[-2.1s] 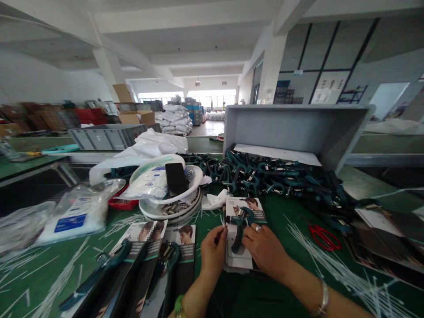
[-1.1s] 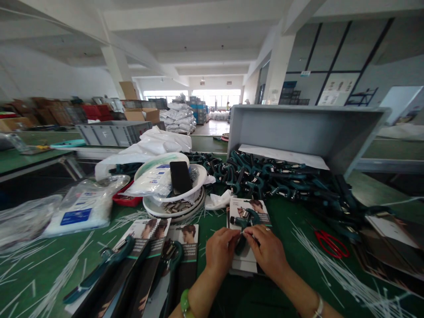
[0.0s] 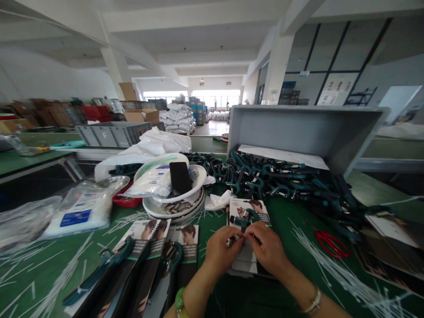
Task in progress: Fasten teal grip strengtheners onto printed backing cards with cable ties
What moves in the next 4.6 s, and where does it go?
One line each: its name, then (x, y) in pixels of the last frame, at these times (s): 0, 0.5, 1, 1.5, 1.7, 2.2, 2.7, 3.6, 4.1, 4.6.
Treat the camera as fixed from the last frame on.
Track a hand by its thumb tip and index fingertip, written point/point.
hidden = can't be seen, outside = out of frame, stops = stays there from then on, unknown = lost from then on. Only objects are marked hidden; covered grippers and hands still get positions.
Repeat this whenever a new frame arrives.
teal grip strengthener on backing card: (248, 224) (252, 224) (256, 229) (257, 230) (258, 230) (259, 230) (259, 230) (259, 229) (257, 231) (255, 229)
red scissors: (329, 243) (329, 243) (329, 243) (329, 243) (324, 239) (300, 244) (285, 239) (277, 234) (281, 246) (271, 238)
left hand: (241, 237)/(244, 236) (236, 239)/(235, 236) (247, 235)/(241, 232) (245, 234)/(239, 233) (244, 234)/(240, 231) (255, 231)/(254, 235) (255, 228)/(253, 236) (254, 227)/(251, 234) (246, 234)/(241, 233) (246, 234)/(240, 233)
right hand: (248, 232)/(246, 238) (251, 232)/(248, 239) (256, 243)/(254, 251) (289, 229)/(286, 231) (331, 241)/(325, 239) (304, 253)/(295, 238) (291, 246)/(278, 233) (280, 240)/(268, 229) (279, 263)/(271, 245) (270, 258)/(263, 243)

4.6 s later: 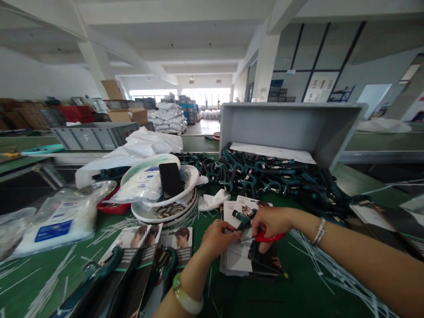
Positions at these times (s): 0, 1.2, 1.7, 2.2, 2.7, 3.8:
teal grip strengthener on backing card: (248, 227) (176, 230) (169, 246) stops
red scissors: (263, 237) (324, 235) (336, 237) stops
printed backing card: hidden (250, 236) (250, 236) (247, 234) (248, 236) (253, 225)
white cable tie: hidden hidden hidden (305, 213) (273, 232) (289, 261)
left hand: (240, 233)/(234, 232) (164, 241)/(161, 236) (221, 248)/(215, 239) (229, 229)/(225, 225) (232, 227)/(227, 223) (248, 227)/(244, 215)
right hand: (263, 255)/(256, 240) (316, 228)/(313, 229) (284, 222)/(286, 218) (305, 205)/(304, 209) (268, 218)/(270, 224) (267, 238)/(274, 250)

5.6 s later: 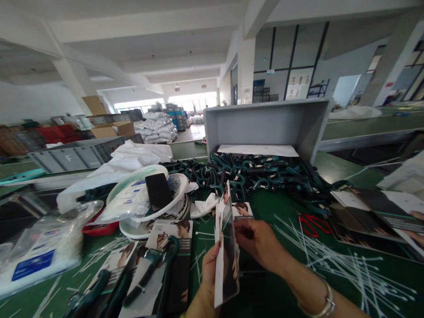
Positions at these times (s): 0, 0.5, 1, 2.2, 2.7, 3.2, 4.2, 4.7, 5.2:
printed backing card: (227, 246) (221, 244) (246, 242) hidden (237, 231) (237, 229) (235, 229) (235, 229) (239, 231)
white cable tie: hidden hidden hidden (292, 229) (302, 220) (258, 237) (244, 240) (244, 241) (248, 243)
left hand: (224, 242)/(228, 246) (223, 244)/(223, 241) (230, 242)/(232, 236) unknown
right hand: (234, 236)/(228, 234) (231, 241)/(228, 248) unknown

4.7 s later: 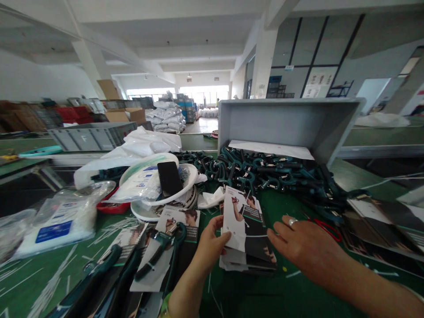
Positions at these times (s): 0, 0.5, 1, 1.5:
printed backing card: (246, 223) (250, 226) (261, 223) (268, 213)
white cable tie: hidden (255, 205) (270, 210) (272, 204)
white cable tie: (256, 236) (260, 238) (265, 241) (269, 243)
left hand: (230, 234)/(228, 218) (241, 234)/(240, 230) (254, 236)/(245, 225) (261, 213)/(262, 212)
right hand: (283, 238)/(273, 238) (268, 243)/(256, 240) (272, 258)/(266, 244) (286, 235)/(280, 225)

